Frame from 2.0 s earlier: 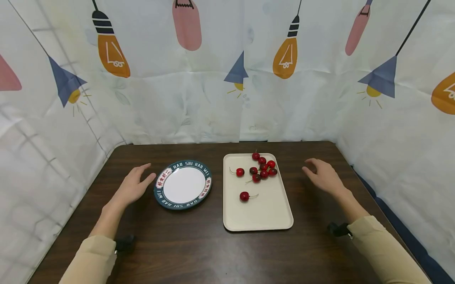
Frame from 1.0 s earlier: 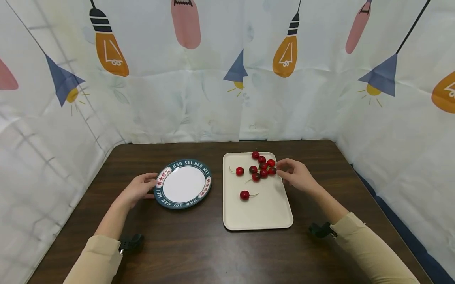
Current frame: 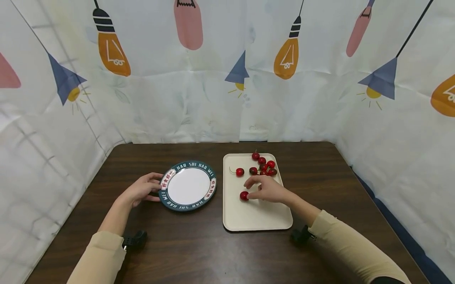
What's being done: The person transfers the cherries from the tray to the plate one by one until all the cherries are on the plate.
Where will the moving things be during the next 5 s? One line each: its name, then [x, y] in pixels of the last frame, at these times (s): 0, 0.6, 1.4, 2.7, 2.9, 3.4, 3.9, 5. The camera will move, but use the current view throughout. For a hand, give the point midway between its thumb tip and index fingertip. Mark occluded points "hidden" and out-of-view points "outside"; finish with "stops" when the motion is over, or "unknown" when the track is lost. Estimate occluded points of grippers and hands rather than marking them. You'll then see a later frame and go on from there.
red cherry with stem: [244, 196] [244, 196] [237, 188] [196, 192] [190, 190] stops
right hand: [240, 194] [237, 198] [229, 191] [195, 192] [199, 189] [216, 184] [232, 183] [247, 183]

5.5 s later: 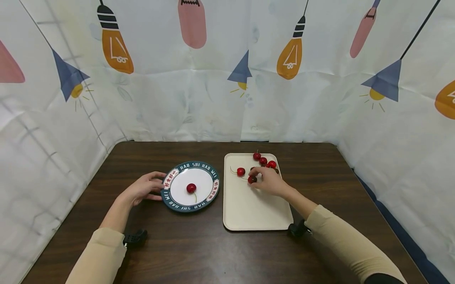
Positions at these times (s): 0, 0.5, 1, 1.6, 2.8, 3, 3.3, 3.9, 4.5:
red cherry with stem: [252, 179] [239, 178] [222, 183] [209, 192] [200, 191] stops
right hand: [243, 183] [230, 181] [213, 186] [199, 194] [225, 181] [229, 177] [233, 174] [231, 174] [230, 177]

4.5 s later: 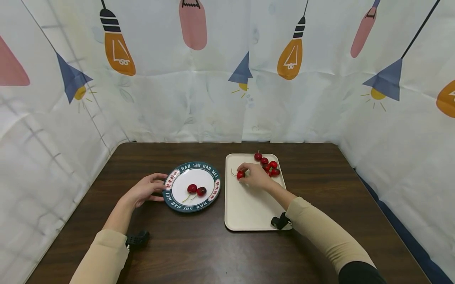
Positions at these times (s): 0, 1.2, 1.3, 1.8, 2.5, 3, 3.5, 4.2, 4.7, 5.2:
red cherry with stem: [240, 174] [225, 178] [223, 179] [206, 184] stops
right hand: [231, 177] [216, 181] [214, 182] [209, 182] [220, 178] [233, 176] [246, 175] [267, 171] [269, 172] [268, 175]

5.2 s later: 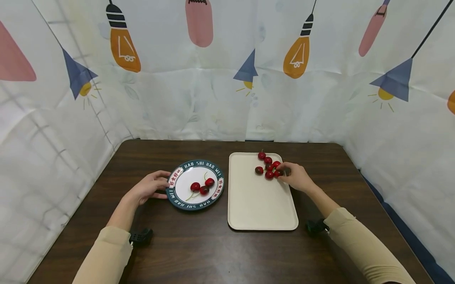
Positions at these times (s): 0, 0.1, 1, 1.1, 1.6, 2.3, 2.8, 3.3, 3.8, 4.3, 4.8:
red cherry with stem: [278, 174] [278, 173] [279, 168] [279, 168] [273, 163] [248, 163] [232, 168] [219, 172] [210, 174] stops
right hand: [272, 174] [272, 174] [273, 171] [273, 170] [265, 164] [241, 164] [223, 170] [210, 174] [208, 172] [219, 171] [232, 170]

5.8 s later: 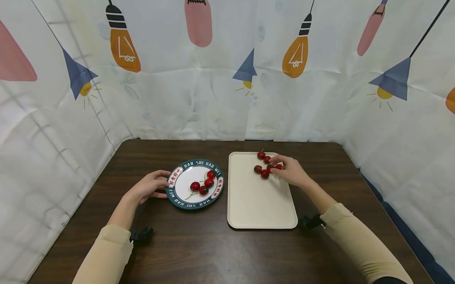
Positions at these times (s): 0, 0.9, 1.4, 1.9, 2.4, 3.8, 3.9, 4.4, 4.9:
red cherry with stem: [279, 167] [279, 168] [279, 168] [280, 164] [278, 158] [237, 162] [234, 164] [218, 169] [207, 175]
right hand: [264, 167] [273, 169] [272, 170] [273, 165] [271, 160] [229, 164] [226, 166] [209, 172] [198, 177]

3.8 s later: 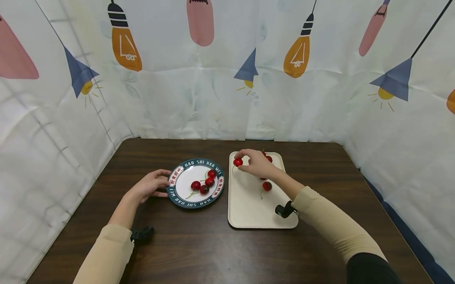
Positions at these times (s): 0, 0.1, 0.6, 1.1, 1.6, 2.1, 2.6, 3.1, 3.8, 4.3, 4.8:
red cherry with stem: [238, 162] [235, 163] [219, 169] [208, 174] [183, 172] stops
right hand: [230, 164] [227, 165] [210, 172] [199, 176] [210, 171] [229, 168] [245, 171] [255, 177] [260, 186] stops

